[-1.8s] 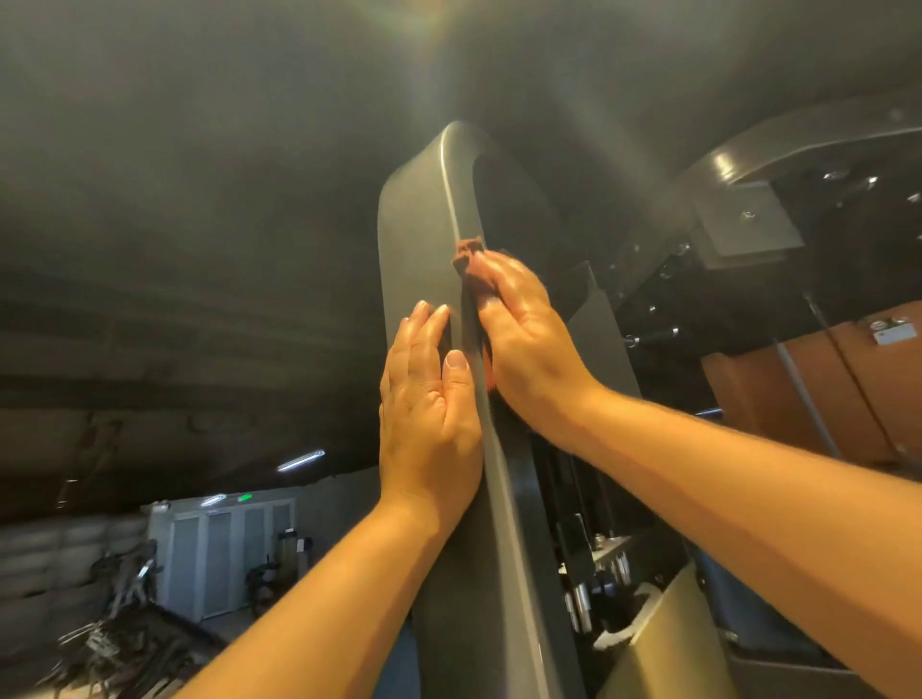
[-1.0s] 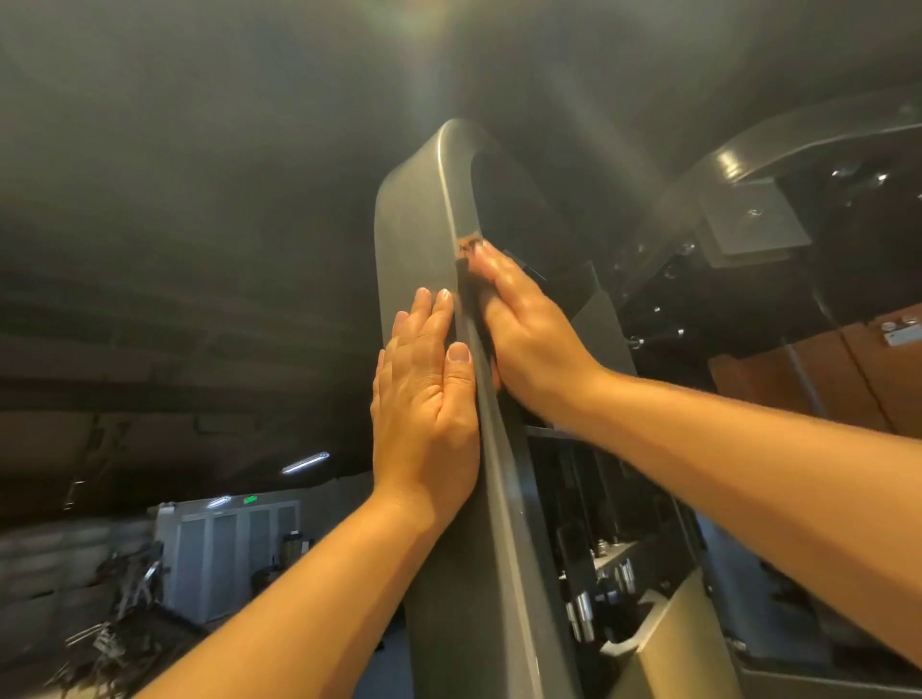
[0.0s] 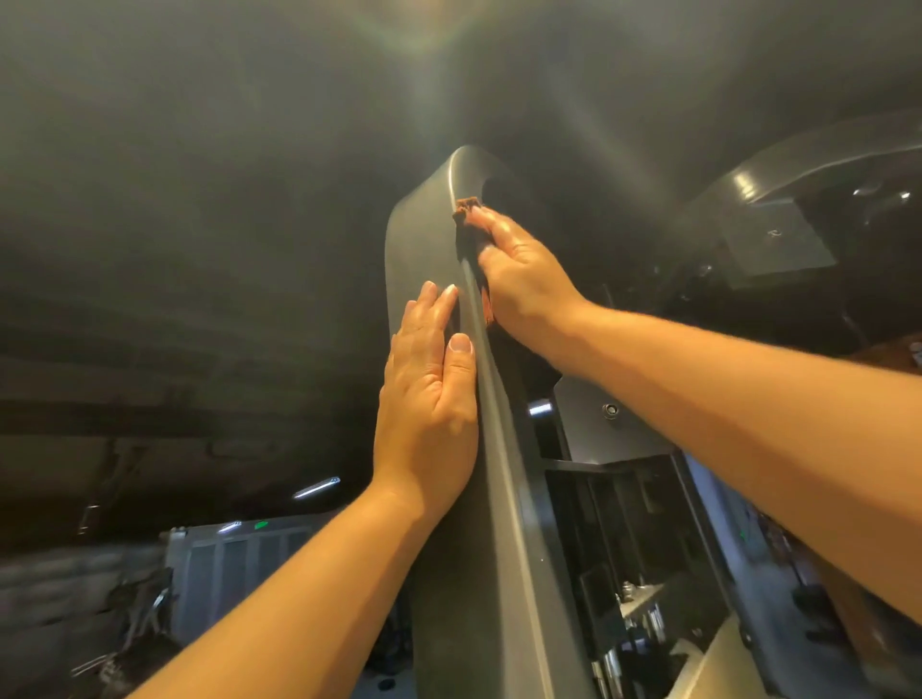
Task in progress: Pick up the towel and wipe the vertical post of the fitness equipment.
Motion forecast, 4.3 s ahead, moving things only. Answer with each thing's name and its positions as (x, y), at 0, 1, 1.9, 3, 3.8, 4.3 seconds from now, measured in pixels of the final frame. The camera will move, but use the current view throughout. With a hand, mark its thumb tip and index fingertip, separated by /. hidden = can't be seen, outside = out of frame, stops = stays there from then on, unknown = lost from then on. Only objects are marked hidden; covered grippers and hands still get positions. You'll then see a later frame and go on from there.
small brown towel: (465, 212) (500, 364) (517, 645) outside outside outside
left hand: (461, 335)/(451, 278) (455, 343)/(453, 305) (499, 622)/(475, 532) outside outside/(476, 697) outside
right hand: (479, 239)/(460, 205) (515, 418)/(500, 349) outside/(511, 618) outside outside/(567, 677) outside

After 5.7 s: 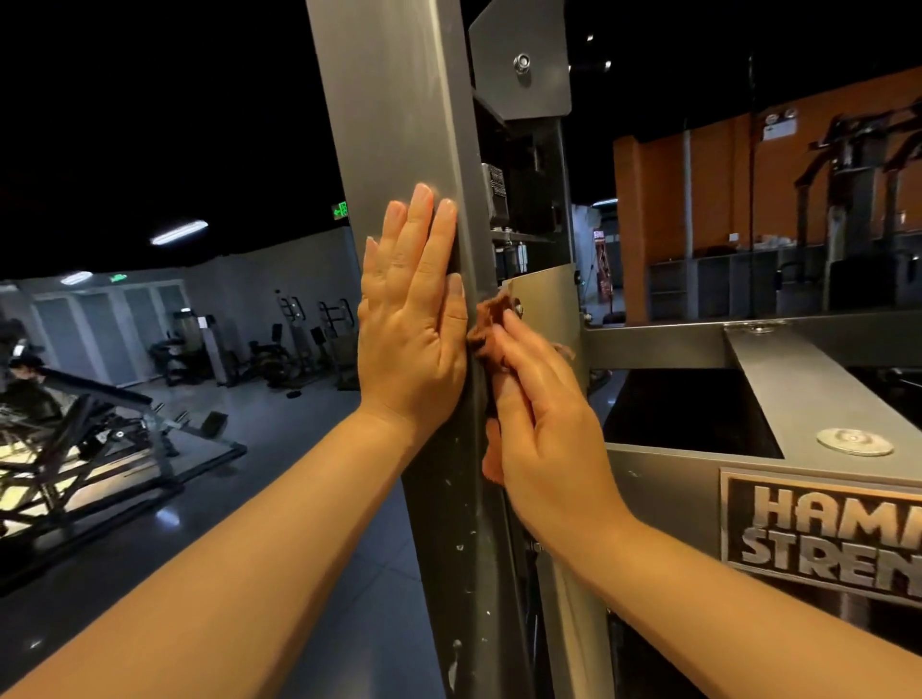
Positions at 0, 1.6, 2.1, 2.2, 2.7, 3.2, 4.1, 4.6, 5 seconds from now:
small brown towel: (491, 331) hidden hidden hidden (546, 308) (500, 290) (462, 198) (489, 247) (408, 171)

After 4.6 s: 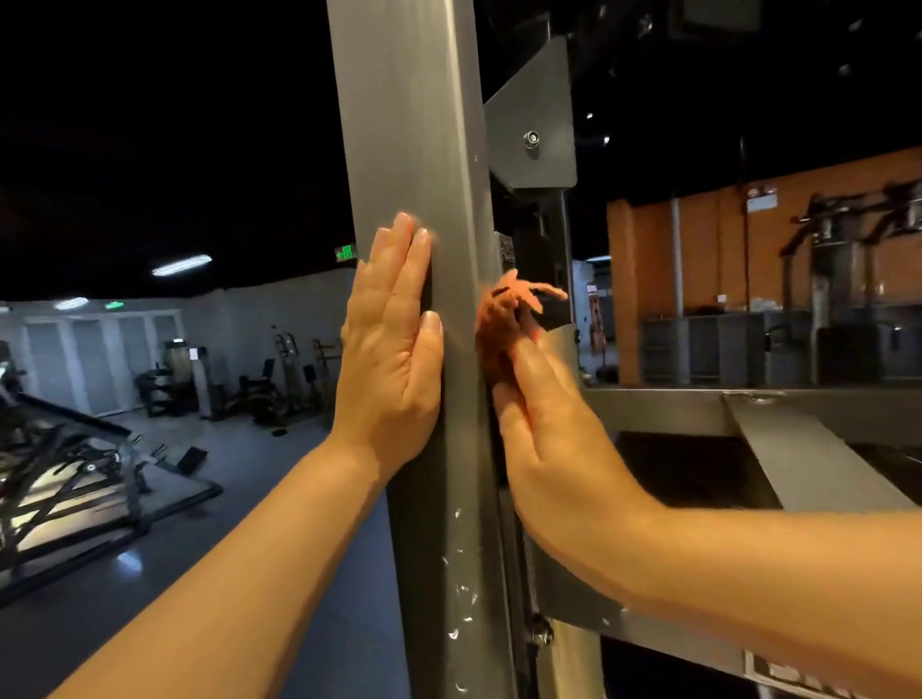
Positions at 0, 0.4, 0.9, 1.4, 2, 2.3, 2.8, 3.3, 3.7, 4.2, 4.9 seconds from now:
small brown towel: (501, 320) (423, 241) (379, 89) (386, 69) outside outside (412, 93) (451, 223) (458, 368) (458, 478) (463, 641)
left hand: (426, 314)/(413, 239) (398, 323)/(391, 251) (389, 312)/(366, 245) (396, 308)/(364, 245) (405, 88)/outside (433, 117)/outside (372, 126)/(367, 46) (396, 250)/(423, 179) (416, 303)/(450, 255) (441, 379)/(474, 315) (466, 452)/(491, 394)
right hand: (488, 380)/(478, 288) (445, 308)/(426, 225) (433, 178)/(368, 87) (412, 156)/(355, 93) outside outside (426, 173)/(396, 70) (452, 311)/(415, 255) (452, 433)/(418, 381) (488, 540)/(431, 485) outside/(433, 654)

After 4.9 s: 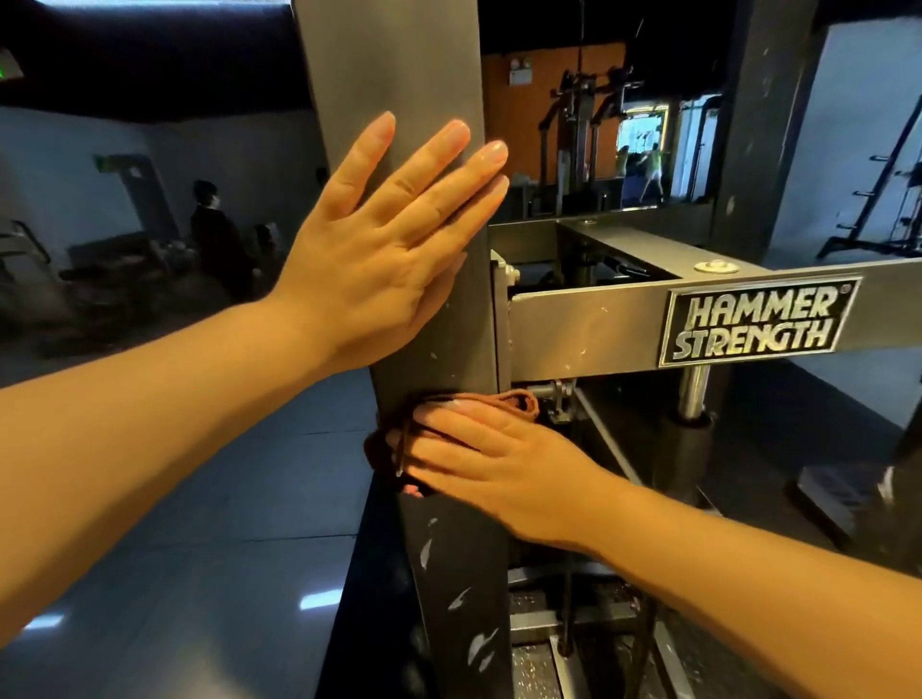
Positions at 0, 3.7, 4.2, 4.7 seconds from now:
small brown towel: (439, 432) (482, 317) (426, 228) (414, 265)
left hand: (454, 237)/(488, 161) (458, 276)/(510, 213) (371, 134)/(415, 54) (370, 185)/(387, 102)
right hand: (480, 471)/(416, 452) (446, 372)/(482, 304) (429, 290)/(446, 202) (422, 309)/(413, 208)

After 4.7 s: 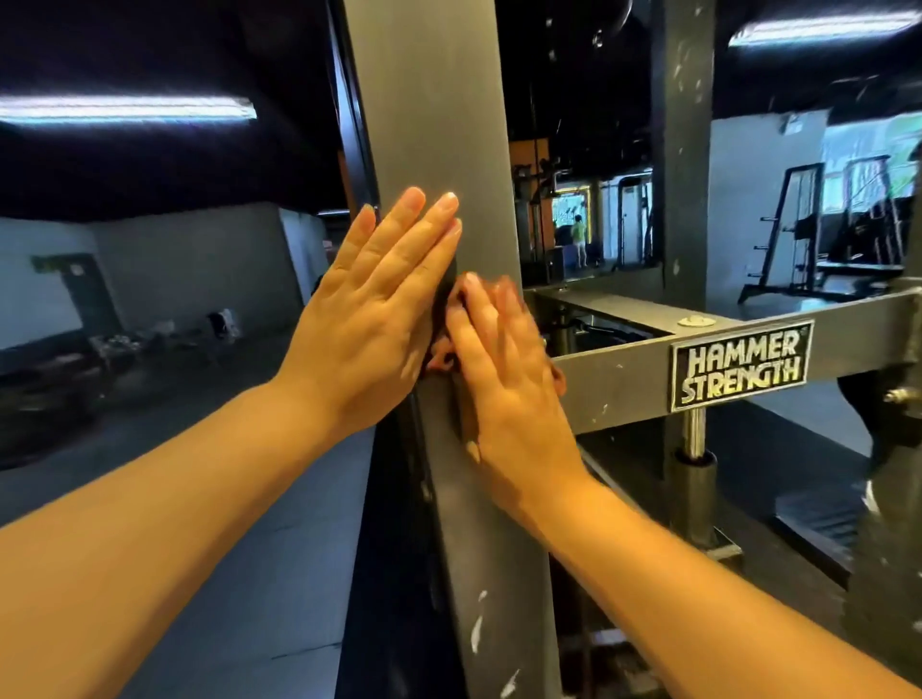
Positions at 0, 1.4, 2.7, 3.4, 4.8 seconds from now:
small brown towel: (458, 343) (590, 349) (591, 357) (463, 468) (502, 466)
left hand: (429, 280)/(440, 214) (545, 414)/(544, 344) (498, 367)/(500, 305) (465, 245)/(486, 189) (494, 422)/(541, 376)
right hand: (463, 381)/(461, 295) (600, 395)/(610, 334) (604, 413)/(615, 346) (477, 506)/(452, 468) (483, 500)/(528, 447)

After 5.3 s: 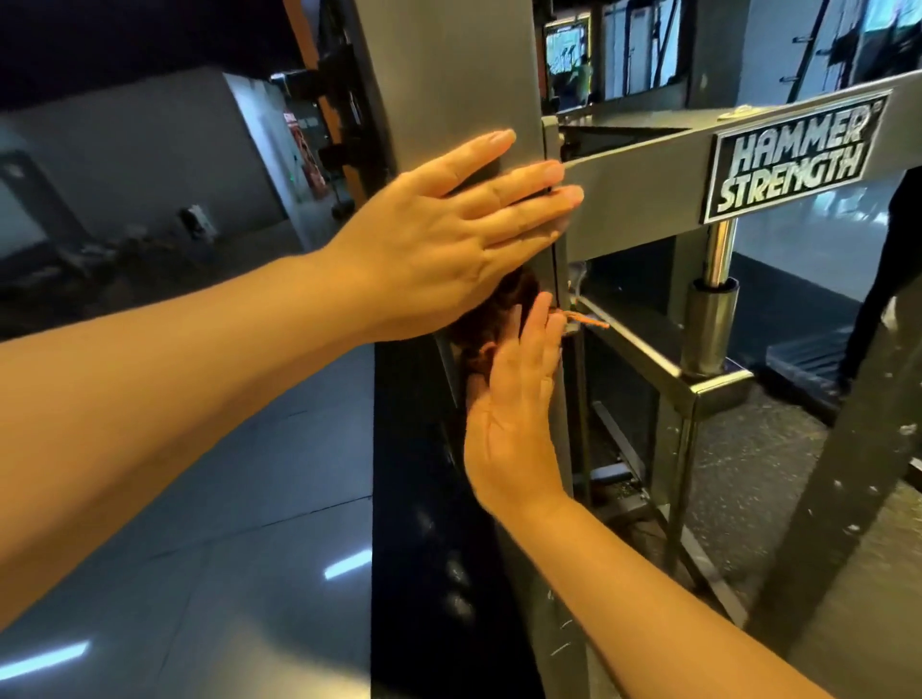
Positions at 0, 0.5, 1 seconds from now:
small brown towel: (497, 324) (492, 359) (495, 397)
left hand: (504, 255)/(562, 209) (507, 296)/(563, 242) (503, 324)/(563, 263)
right hand: (485, 374)/(533, 303) (476, 410)/(525, 348) (477, 439)/(525, 402)

